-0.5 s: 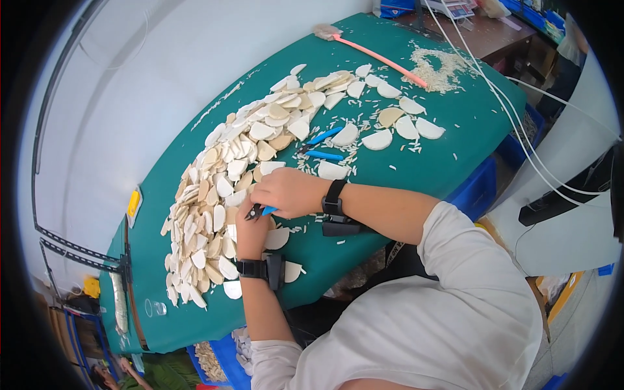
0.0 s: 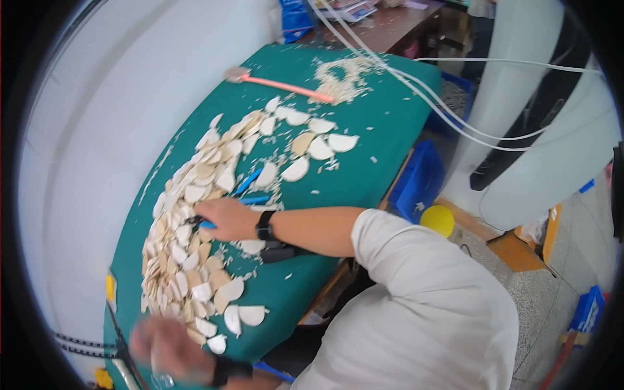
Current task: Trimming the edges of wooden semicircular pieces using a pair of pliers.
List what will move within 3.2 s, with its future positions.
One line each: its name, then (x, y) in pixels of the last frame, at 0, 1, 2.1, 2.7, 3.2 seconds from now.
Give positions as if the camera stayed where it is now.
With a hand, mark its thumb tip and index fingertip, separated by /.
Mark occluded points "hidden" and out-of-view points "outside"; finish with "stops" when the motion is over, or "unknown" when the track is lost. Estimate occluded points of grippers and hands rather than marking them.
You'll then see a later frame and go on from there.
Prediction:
blue-handled pliers: (201, 222) (209, 216) (207, 212) (255, 156) (267, 153)
white wooden semicircle: hidden hidden (136, 336) (188, 264) (193, 260)
left hand: (158, 339)/(149, 333) (162, 379)/(165, 377) (132, 310)/(129, 297) (170, 251)/(180, 244) (178, 245)/(187, 241)
right hand: (205, 231)/(202, 219) (214, 222)/(213, 212) (216, 215)/(208, 207) (257, 170)/(262, 157) (272, 171)/(278, 153)

